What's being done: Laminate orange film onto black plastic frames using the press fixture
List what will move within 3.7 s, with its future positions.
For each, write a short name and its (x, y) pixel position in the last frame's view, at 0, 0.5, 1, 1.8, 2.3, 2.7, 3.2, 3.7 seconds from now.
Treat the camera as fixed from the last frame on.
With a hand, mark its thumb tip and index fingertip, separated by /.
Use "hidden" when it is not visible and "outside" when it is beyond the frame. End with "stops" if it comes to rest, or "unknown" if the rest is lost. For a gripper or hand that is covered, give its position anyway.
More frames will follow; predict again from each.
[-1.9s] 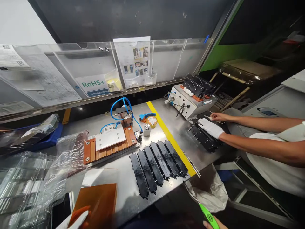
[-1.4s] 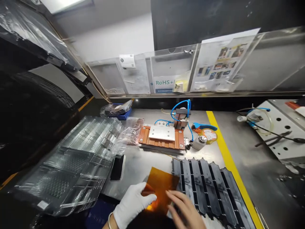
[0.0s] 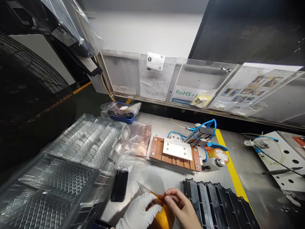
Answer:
stack of orange film sheets: (162, 215) (168, 214) (158, 203) (136, 182) stops
orange film sheet: hidden hidden (189, 180) (180, 195) (177, 179) (182, 160) (179, 150) (179, 150)
left hand: (158, 206)/(162, 204) (161, 208)/(169, 201) (148, 188)/(146, 195) (177, 182)/(176, 182) (168, 168)/(167, 172) (168, 150)/(165, 155) (166, 143)/(163, 145) (165, 144)/(162, 145)
right hand: (167, 196)/(165, 195) (168, 197)/(164, 199) (203, 180)/(200, 179) (176, 178)/(176, 184) (188, 169)/(183, 185) (197, 159)/(196, 168) (191, 148)/(195, 157) (190, 147)/(196, 156)

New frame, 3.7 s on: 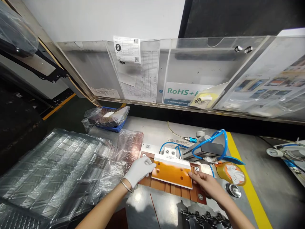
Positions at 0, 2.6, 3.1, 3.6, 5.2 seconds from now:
black plastic frame: hidden (173, 187) (174, 176) (176, 176) outside
left hand: (154, 165)/(150, 168) (168, 202)/(171, 197) (178, 198)/(179, 186) (175, 191)/(171, 168) unknown

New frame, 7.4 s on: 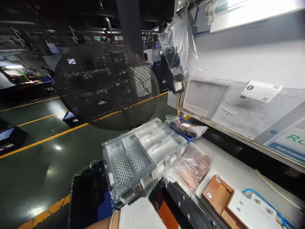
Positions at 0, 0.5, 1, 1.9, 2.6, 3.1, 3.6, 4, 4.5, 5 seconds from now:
stack of orange film sheets: (167, 216) (167, 216) (163, 225) outside outside outside outside hidden hidden hidden
orange film sheet: hidden hidden hidden hidden hidden outside outside outside outside (271, 226)
black plastic frame: (180, 205) (140, 161) (134, 148) stops

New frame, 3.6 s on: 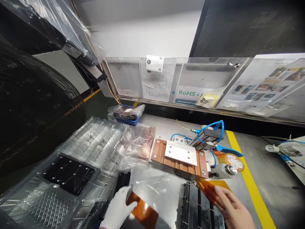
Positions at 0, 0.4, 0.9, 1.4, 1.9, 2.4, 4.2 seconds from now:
stack of orange film sheets: (143, 211) hidden hidden hidden hidden hidden (137, 206)
orange film sheet: (212, 190) (176, 206) (182, 170) (183, 153) stops
left hand: (135, 198)/(136, 189) (177, 193)/(175, 192) (165, 159)/(164, 163) (168, 147)/(165, 150) (167, 146)/(164, 148) (167, 146)/(164, 147) (181, 179)/(177, 172)
right hand: (214, 189)/(212, 188) (175, 187)/(177, 192) (204, 173)/(197, 178) (197, 153)/(202, 163) (194, 151)/(199, 158) (203, 154)/(212, 163) unknown

